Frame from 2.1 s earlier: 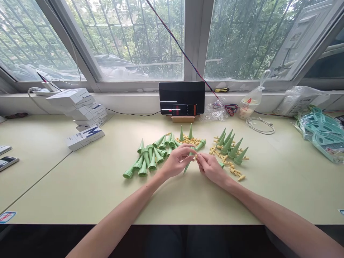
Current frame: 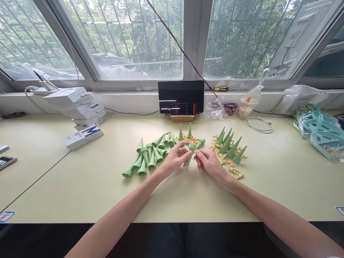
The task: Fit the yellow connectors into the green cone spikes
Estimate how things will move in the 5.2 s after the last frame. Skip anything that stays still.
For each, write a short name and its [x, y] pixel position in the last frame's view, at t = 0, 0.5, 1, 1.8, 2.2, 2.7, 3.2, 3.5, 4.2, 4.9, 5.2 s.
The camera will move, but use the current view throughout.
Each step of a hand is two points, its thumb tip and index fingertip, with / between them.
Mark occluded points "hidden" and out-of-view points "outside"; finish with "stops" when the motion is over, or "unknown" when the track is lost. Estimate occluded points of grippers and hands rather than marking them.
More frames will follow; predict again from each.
green cone spike: [190, 156] [190, 158] [191, 157] [185, 160] stops
left hand: [193, 152]/[192, 145] [193, 153]/[190, 149] [193, 153]/[190, 149] [188, 155]/[183, 152] [187, 154]/[184, 152] [184, 148]/[183, 150] [183, 147]/[183, 149] [183, 146]/[182, 149] [184, 147]/[184, 150] stops
right hand: [196, 150]/[197, 160] [194, 154]/[199, 163] [194, 154]/[198, 163] [196, 152]/[196, 158] [196, 153]/[197, 159] [195, 154]/[196, 160] [196, 153]/[196, 159] [200, 149]/[199, 154] [213, 147]/[208, 147] [211, 150]/[207, 153] [210, 147]/[205, 148]

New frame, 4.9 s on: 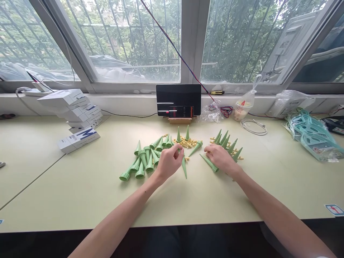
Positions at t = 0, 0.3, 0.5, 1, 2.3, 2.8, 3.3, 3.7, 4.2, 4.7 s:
green cone spike: [184, 165] [184, 165] [184, 165] [184, 165] [184, 165] [184, 165] [184, 165] [184, 165] [183, 162] [188, 154]
small yellow screw plug: hidden [203, 147] [201, 143] [192, 156] [197, 150] stops
left hand: [183, 151]/[183, 154] [183, 151]/[183, 155] [185, 152]/[185, 155] [192, 162]/[193, 161] [184, 150]/[182, 156] [184, 154]/[183, 154] [184, 155]/[183, 155] [185, 157]/[182, 158] [184, 153]/[185, 153] [186, 151]/[185, 152]
right hand: [208, 153]/[204, 155] [208, 149]/[203, 150] [204, 146]/[199, 146] [195, 156]/[192, 157] [198, 152]/[196, 153] stops

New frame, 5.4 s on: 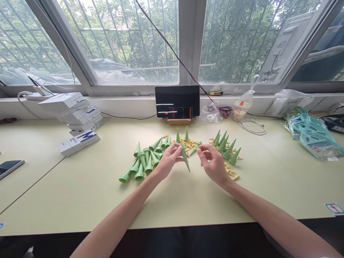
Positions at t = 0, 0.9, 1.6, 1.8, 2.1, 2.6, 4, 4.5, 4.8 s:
small yellow screw plug: [198, 149] [196, 152] [193, 153] [192, 154] [192, 154] [192, 154] [192, 156] stops
left hand: [184, 147]/[182, 150] [185, 148]/[184, 150] [186, 147]/[185, 153] [186, 148]/[185, 154] [186, 148]/[185, 154] [187, 150]/[187, 152] [191, 156]/[187, 151] stops
right hand: [199, 151]/[198, 151] [197, 154]/[196, 153] [194, 155]/[194, 155] [194, 155]/[193, 155] [193, 156]/[193, 156] [193, 156]/[192, 155] [193, 155]/[193, 161] [193, 154]/[194, 164] [192, 156]/[194, 165]

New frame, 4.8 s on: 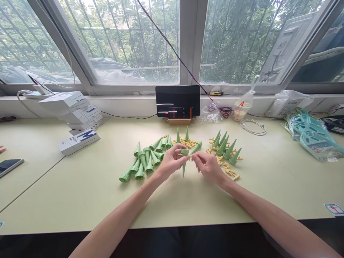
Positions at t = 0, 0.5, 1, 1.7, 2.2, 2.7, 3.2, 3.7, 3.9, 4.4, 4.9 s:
right hand: [192, 155]/[194, 165] [192, 156]/[193, 166] [191, 158]/[194, 168] [191, 158]/[194, 169] [191, 158]/[191, 157] [192, 157]/[193, 163] [193, 156]/[194, 164] [192, 157]/[193, 162] [193, 156]/[194, 164] [191, 158]/[191, 159] [191, 158]/[190, 157]

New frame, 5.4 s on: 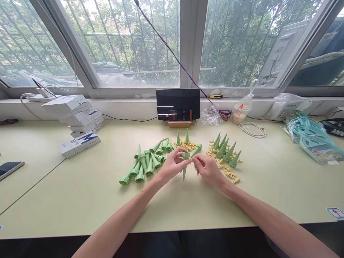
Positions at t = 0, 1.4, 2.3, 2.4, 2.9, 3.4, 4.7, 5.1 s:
right hand: [193, 158]/[195, 167] [193, 158]/[193, 161] [193, 159]/[193, 161] [193, 159]/[193, 162] [193, 158]/[194, 164] [194, 158]/[195, 166] [192, 159]/[192, 162] [192, 159]/[193, 163]

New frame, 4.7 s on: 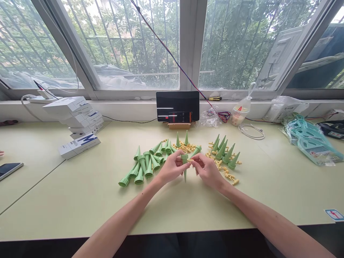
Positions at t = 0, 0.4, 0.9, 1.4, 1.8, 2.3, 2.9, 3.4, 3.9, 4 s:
right hand: [191, 161]/[192, 164] [192, 161]/[192, 165] [193, 160]/[193, 166] [193, 160]/[197, 169] [194, 159]/[198, 169] [192, 160]/[192, 163] [193, 160]/[193, 165] [193, 160]/[194, 166] [194, 160]/[196, 168] [194, 160]/[197, 168]

